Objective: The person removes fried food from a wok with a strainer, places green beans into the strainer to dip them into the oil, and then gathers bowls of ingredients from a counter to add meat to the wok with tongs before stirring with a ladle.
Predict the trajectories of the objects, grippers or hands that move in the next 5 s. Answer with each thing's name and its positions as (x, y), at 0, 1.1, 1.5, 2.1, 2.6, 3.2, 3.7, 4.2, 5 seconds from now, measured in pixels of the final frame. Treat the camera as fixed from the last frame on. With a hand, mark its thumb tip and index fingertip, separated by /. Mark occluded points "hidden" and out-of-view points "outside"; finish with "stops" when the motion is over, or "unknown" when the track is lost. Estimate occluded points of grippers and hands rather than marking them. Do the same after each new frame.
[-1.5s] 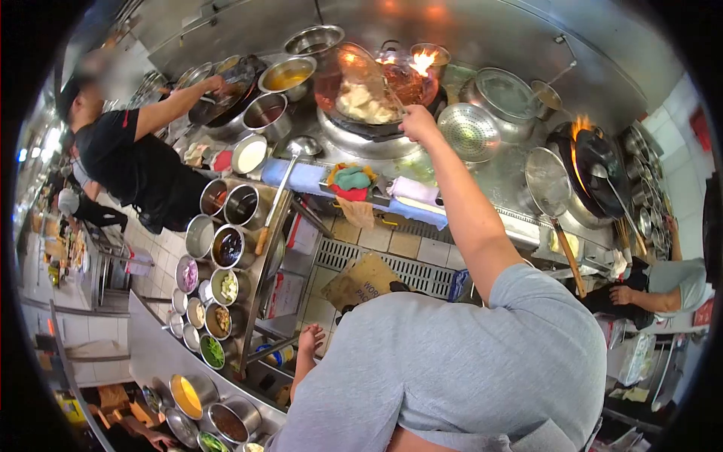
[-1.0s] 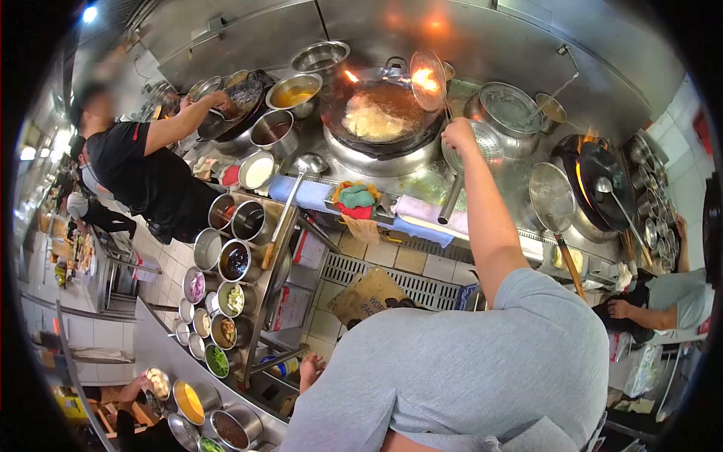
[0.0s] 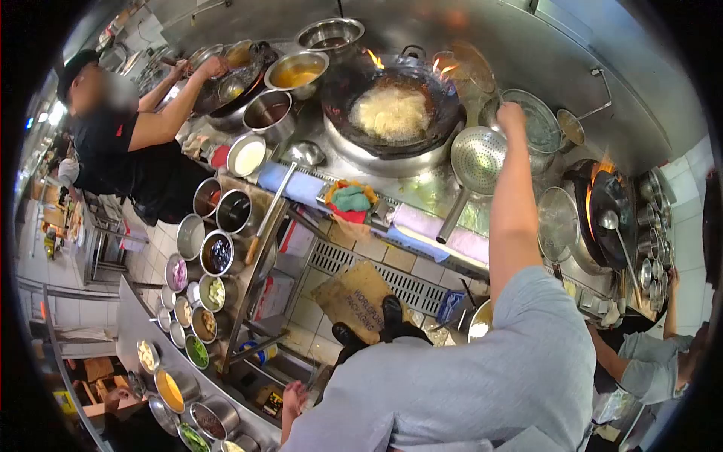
wire mesh strainer: (472, 70) (404, 91) (404, 69) (445, 80) (461, 91) (481, 59) (484, 119) (482, 184) (481, 180)
left hand: (298, 381)/(298, 380) (296, 355)/(299, 352) (303, 354)/(304, 352) (305, 363)/(307, 362) (310, 361)/(312, 361) (313, 380)/(316, 379) (307, 353)/(311, 355) (303, 360)/(303, 358) (302, 324)/(303, 322)
right hand: (502, 106)/(502, 107) (433, 168)/(431, 169) (437, 173)/(432, 171) (443, 144)/(439, 144) (478, 172)/(476, 169) (494, 140)/(490, 138) (493, 236)/(499, 222) (461, 280)/(471, 264) (426, 324)/(424, 325)

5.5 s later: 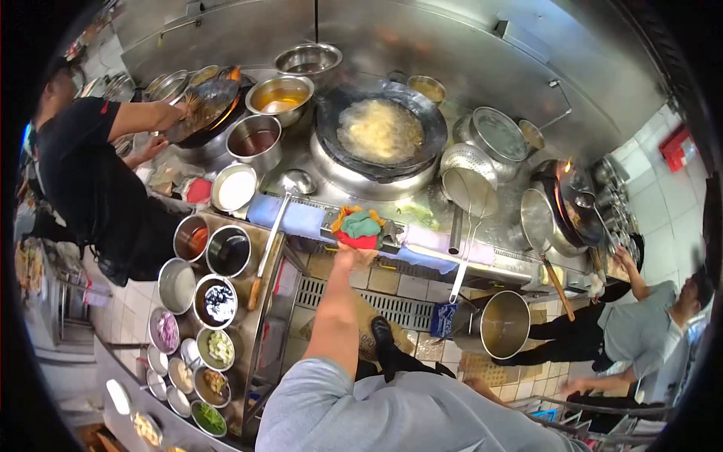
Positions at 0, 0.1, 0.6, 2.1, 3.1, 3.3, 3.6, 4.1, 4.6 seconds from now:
wire mesh strainer: (470, 192) (470, 192) (470, 192) (412, 122) (376, 107) (359, 108) (346, 103) (418, 110) (417, 121)
light orange cloth: (360, 254) (358, 257) (336, 287) (355, 258) stops
left hand: (350, 245)/(350, 247) (352, 259)/(347, 257) (319, 302)/(312, 308) (284, 336)/(285, 337) (306, 356)/(307, 357) (310, 361)/(311, 361) (303, 364)/(303, 365) (303, 376)/(304, 375) (298, 375)/(298, 374)
right hand: (463, 379)/(462, 384) (464, 400)/(466, 400) (403, 339)/(405, 342) (445, 171)/(442, 167) (446, 177)/(442, 160) (436, 180)/(431, 163) (436, 194)/(430, 175) (490, 189)/(485, 172) (451, 170)/(447, 167)

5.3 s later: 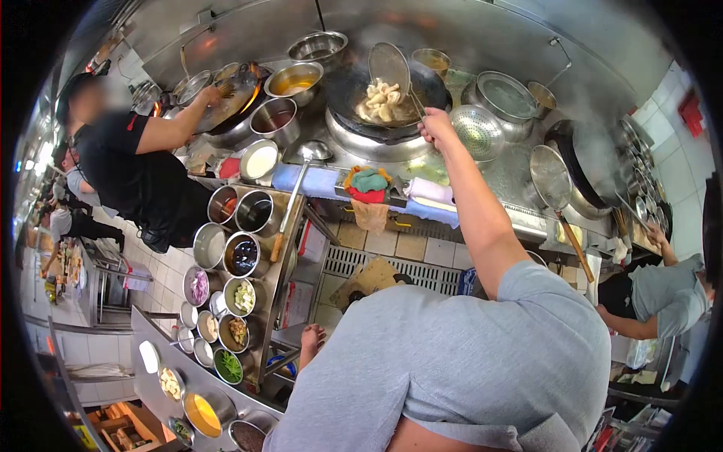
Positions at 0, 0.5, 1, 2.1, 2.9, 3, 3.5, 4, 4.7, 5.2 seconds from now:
wire mesh strainer: (389, 72) (418, 60) (387, 98) (420, 70) (393, 63) (413, 51) (456, 42) (435, 63) (372, 96) (382, 101)
left hand: (318, 321)/(318, 321) (317, 319)/(317, 319) (329, 335)/(326, 335) (324, 353)/(321, 353) (325, 327)/(325, 328) (325, 326)/(325, 326) (324, 342)/(326, 343) (310, 317)/(311, 322) (297, 336)/(299, 337) (309, 309)/(309, 311)
right hand: (425, 120)/(423, 108) (449, 101)/(445, 93) (418, 129)/(415, 125) (457, 98)/(453, 94) (458, 115)/(455, 106) (471, 108)/(467, 101) (493, 91)/(491, 88) (476, 101)/(475, 101) (434, 130)/(427, 128) (435, 136)/(436, 136)

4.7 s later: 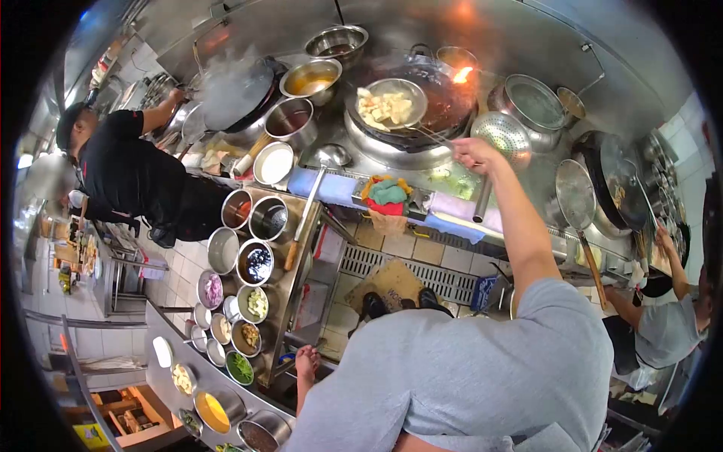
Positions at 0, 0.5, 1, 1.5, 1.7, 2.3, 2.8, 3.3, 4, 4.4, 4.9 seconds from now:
wire mesh strainer: (393, 104) (392, 109) (520, 107) (536, 122) (539, 100) (430, 73) (417, 88) (413, 84) (495, 91) (519, 108) (522, 120)
perforated steel skimmer: (500, 139) (500, 139) (500, 139) (500, 139) (500, 139) (500, 139) (500, 139) (500, 139) (502, 158) stops
left hand: (308, 344)/(310, 344) (321, 319)/(321, 320) (345, 327)/(347, 329) (392, 273)/(389, 268) (431, 252)/(429, 234) (405, 301)/(402, 300) (445, 256)/(444, 255) (490, 205)/(494, 212) (497, 201)/(498, 207) (496, 196)/(494, 197) (475, 202)/(470, 203)
right hand: (459, 145)/(451, 142) (459, 152)/(460, 152) (555, 184)/(556, 175) (553, 209)/(556, 199) (559, 195)/(560, 188) (478, 117)/(475, 111) (465, 135)/(466, 129) (462, 133)/(458, 125) (557, 179)/(552, 171) (560, 198)/(562, 189) (522, 211)/(528, 202)

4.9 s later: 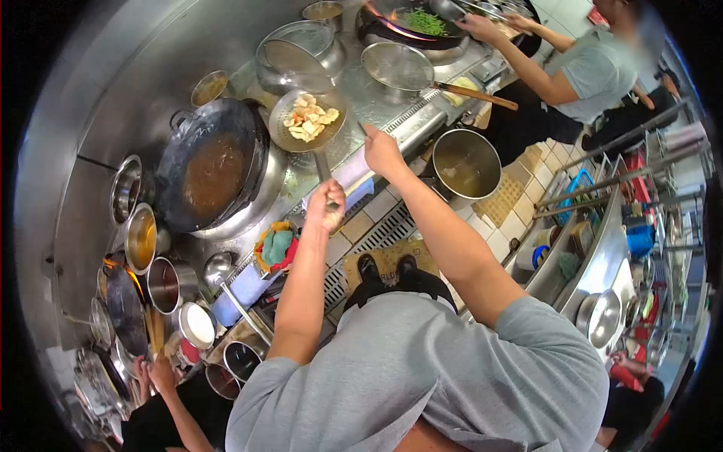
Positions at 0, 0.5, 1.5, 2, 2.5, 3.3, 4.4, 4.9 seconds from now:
wire mesh strainer: (296, 70) (454, 166) (630, 375) (597, 307) (296, 106) (303, 114) stops
perforated steel skimmer: (307, 121) (428, 153) (634, 294) (513, 280) (311, 116) (286, 106) stops
long steel ladle with wooden grip: (246, 315) (246, 315) (246, 315) (246, 315) (246, 315) (244, 315) (113, 191) (119, 205)
left hand: (332, 176)/(330, 182) (388, 277)/(390, 273) (580, 325)/(580, 322) (445, 318)/(454, 326) (343, 184)/(337, 193) (273, 343)/(264, 346) (250, 342)/(253, 335) (264, 368)/(265, 365)
right hand: (371, 138)/(367, 125) (484, 296)/(481, 288) (555, 402)/(564, 396) (517, 406)/(522, 395) (395, 192)/(386, 173) (428, 240)/(427, 238) (122, 204)/(122, 207) (112, 200)/(113, 197)

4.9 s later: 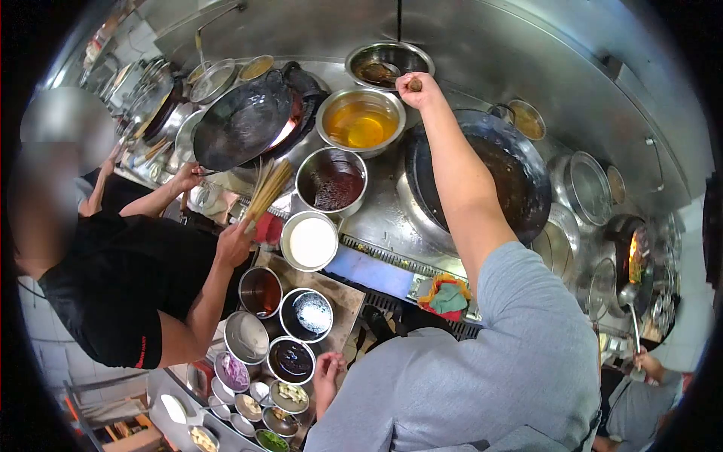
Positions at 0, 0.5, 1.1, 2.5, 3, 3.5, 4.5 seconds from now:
long steel ladle with wooden grip: (395, 78) (498, 105) (548, 236) (405, 62) (517, 203) (470, 357) hidden
left hand: (335, 358)/(334, 353) (365, 335)/(366, 322) (370, 342)/(374, 327) (315, 385)/(312, 368) (323, 417)/(326, 402) (361, 429)/(367, 418) outside
right hand: (407, 71)/(411, 72) (526, 109)/(529, 117) (557, 268)/(557, 265) (422, 53)/(426, 52) (540, 192)/(542, 193) (479, 377)/(490, 355) (500, 362)/(503, 357)

